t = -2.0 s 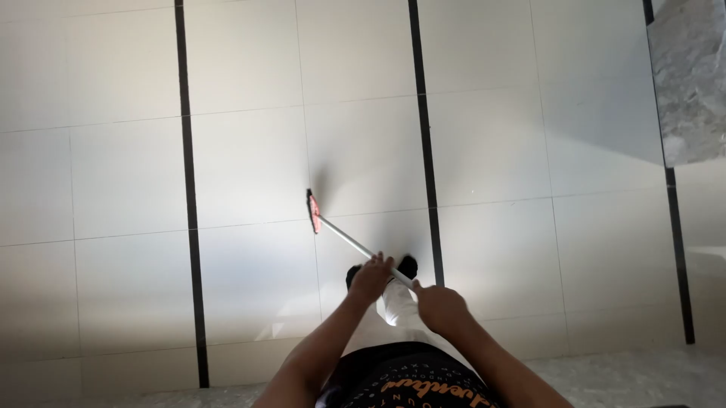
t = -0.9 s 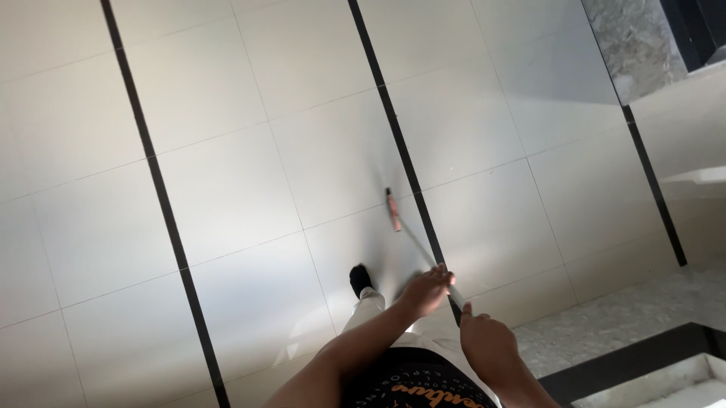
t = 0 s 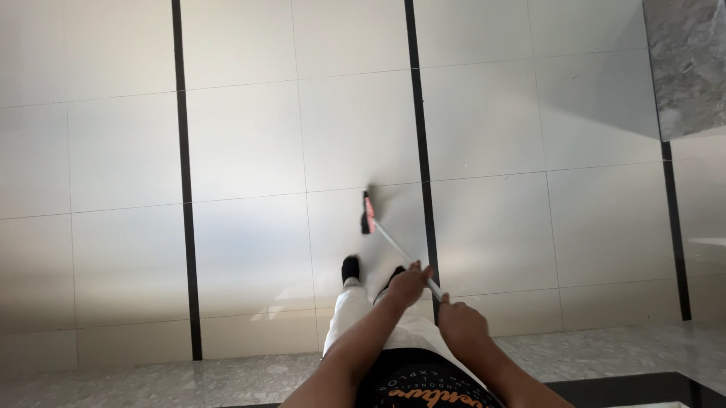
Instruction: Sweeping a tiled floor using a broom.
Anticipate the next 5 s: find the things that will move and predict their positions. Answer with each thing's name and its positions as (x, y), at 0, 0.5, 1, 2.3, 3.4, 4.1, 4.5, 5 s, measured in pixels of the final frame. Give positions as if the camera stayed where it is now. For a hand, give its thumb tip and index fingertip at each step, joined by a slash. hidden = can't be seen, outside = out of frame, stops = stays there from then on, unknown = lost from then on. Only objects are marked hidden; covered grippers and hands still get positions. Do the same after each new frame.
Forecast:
pink broom with white handle: (394, 244) (431, 252) (327, 276) (416, 254) (414, 313) (378, 369) (420, 375) outside
left hand: (428, 280)/(427, 270) (451, 291)/(452, 283) (365, 301)/(363, 291) (443, 300)/(443, 290) (397, 370)/(399, 356) (351, 401)/(356, 391) (389, 389)/(392, 384) outside
right hand: (441, 311)/(447, 297) (473, 335)/(475, 305) (389, 336)/(386, 314) (472, 325)/(477, 319) outside outside outside outside

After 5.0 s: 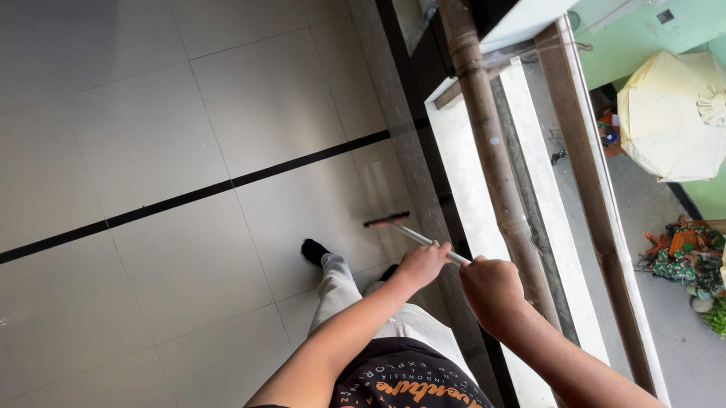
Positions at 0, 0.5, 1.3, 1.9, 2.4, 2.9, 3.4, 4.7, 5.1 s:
pink broom with white handle: (415, 236) (434, 277) (420, 206) (351, 140) (362, 176) (325, 121) (279, 168) (224, 94) (220, 9)
left hand: (453, 255)/(439, 253) (468, 292)/(457, 288) (436, 230)/(430, 224) (379, 175)/(377, 166) (401, 200)/(392, 195) (368, 147)/(352, 123) (329, 151)/(320, 151) (270, 64)/(265, 67) outside
right hand: (486, 286)/(484, 272) (496, 316)/(496, 317) (456, 252)/(459, 238) (412, 204)/(407, 183) (419, 206)/(420, 195) (400, 129)/(403, 128) (342, 127)/(339, 130) (252, 19)/(279, 18) outside

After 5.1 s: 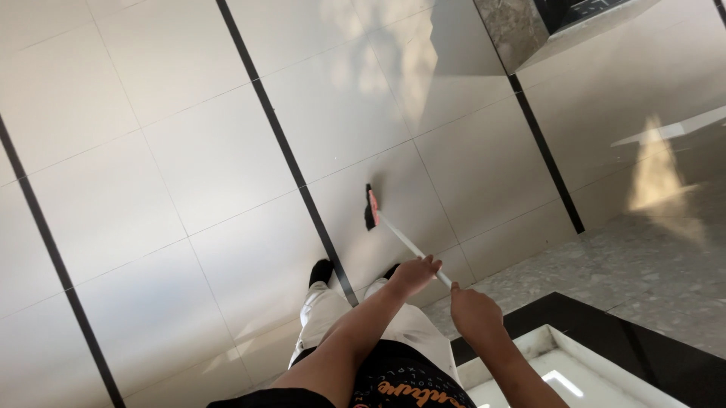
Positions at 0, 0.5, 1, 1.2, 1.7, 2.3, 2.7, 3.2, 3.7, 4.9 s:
pink broom with white handle: (405, 240) (388, 229) (364, 203) (397, 187) (395, 171) (392, 148) (476, 117) (395, 172) (454, 145) (479, 136)
left hand: (433, 278)/(435, 267) (416, 264)/(419, 255) (400, 232)/(398, 227) (429, 222)/(432, 215) (431, 204)/(431, 197) (436, 176)/(435, 172) (519, 146)/(515, 142) (443, 182)/(441, 179) (505, 161)/(501, 153) (443, 248)/(433, 243)
right hand: (455, 294)/(460, 296) (449, 287)/(448, 273) (421, 246)/(424, 244) (447, 230)/(456, 239) (462, 218)/(458, 201) (463, 173)/(466, 175) (557, 151)/(546, 138) (480, 175)/(476, 174) (547, 165)/(530, 154) (555, 103)/(553, 105)

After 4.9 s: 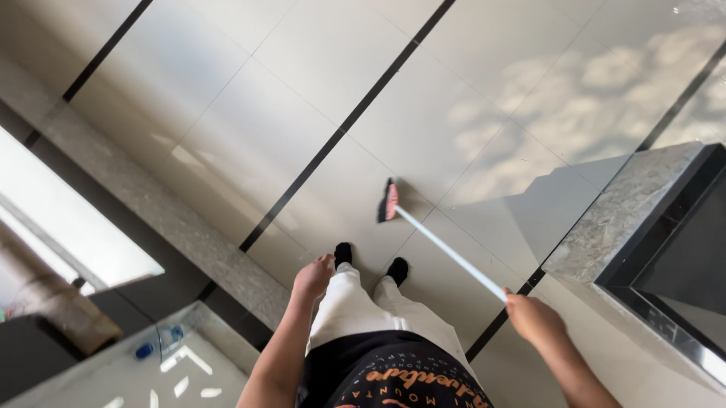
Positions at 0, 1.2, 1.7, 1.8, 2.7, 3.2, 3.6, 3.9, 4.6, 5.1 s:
pink broom with white handle: (447, 249) (462, 264) (375, 287) (362, 292) (457, 243) (382, 304) (440, 243) (444, 239) (397, 270) (454, 218)
left hand: (330, 267)/(332, 256) (301, 318)/(306, 314) (299, 317)/(300, 315) (297, 319)/(298, 317) (341, 370)/(337, 366) (338, 397)/(335, 392) (343, 393)/(339, 389) (341, 379)/(338, 375) outside (347, 378)/(344, 374)
right hand: (508, 301)/(507, 302) (542, 301)/(544, 300) (454, 304)/(455, 303) (437, 304)/(431, 297) (563, 226)/(557, 223) (442, 276)/(444, 275) (521, 217)/(512, 212) (536, 212)/(535, 210) (463, 241)/(455, 238) (551, 202)/(548, 200)

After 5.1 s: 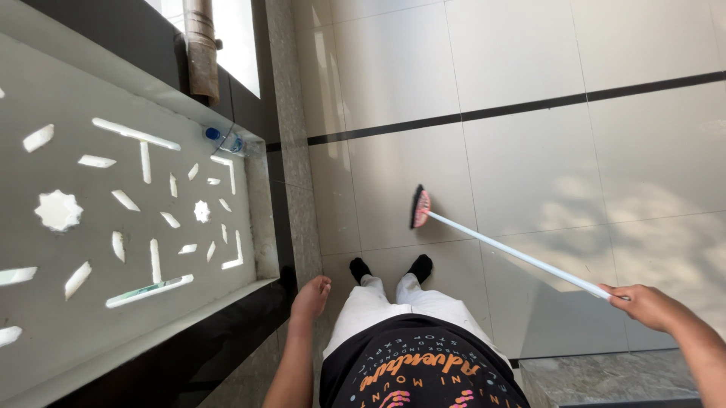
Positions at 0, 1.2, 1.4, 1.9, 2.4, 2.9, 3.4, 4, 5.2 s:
pink broom with white handle: (508, 249) (472, 247) (411, 210) (389, 174) (533, 275) (482, 221) (482, 264) (478, 234) (490, 211)
left hand: (329, 284)/(327, 280) (292, 221)/(290, 220) (297, 216)/(295, 215) (296, 239)/(295, 239) (333, 195)/(329, 192) (366, 168)/(367, 168) (340, 114)/(340, 114) (377, 124)/(376, 125) (427, 132)/(423, 132)
right hand: (608, 300)/(604, 299) (544, 310)/(544, 310) (476, 261)/(474, 254) (444, 210)/(441, 205) (592, 360)/(595, 355) (506, 303)/(509, 291) (483, 345)/(486, 343) (478, 316)/(470, 318) (482, 294)/(481, 291)

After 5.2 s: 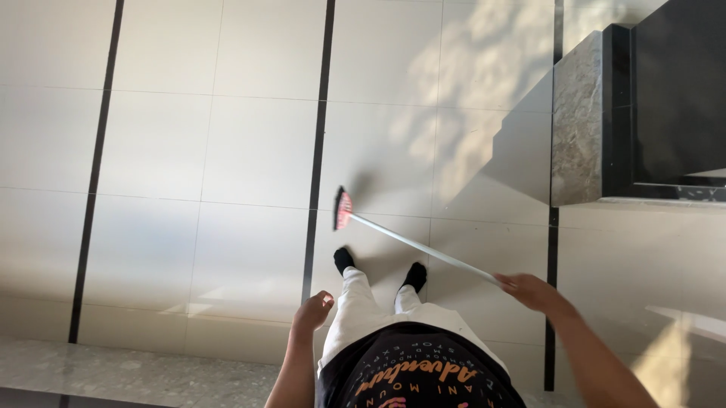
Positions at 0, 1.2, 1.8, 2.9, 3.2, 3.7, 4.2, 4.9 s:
pink broom with white handle: (417, 246) (420, 220) (405, 195) (387, 155) (391, 159) (491, 158) (390, 115) (461, 97)
left hand: (333, 299)/(331, 298) (291, 248)/(288, 249) (309, 248)/(308, 251) (338, 204)/(336, 206) (316, 182)/(315, 184) (357, 148)/(359, 150) (434, 145)/(438, 133) (489, 132)/(488, 131)
right hand: (499, 283)/(495, 276) (497, 266)/(496, 262) (477, 219)/(472, 214) (454, 180)/(452, 179) (458, 179)/(456, 179) (560, 195)/(559, 196) (466, 141)/(462, 142) (513, 122)/(512, 121)

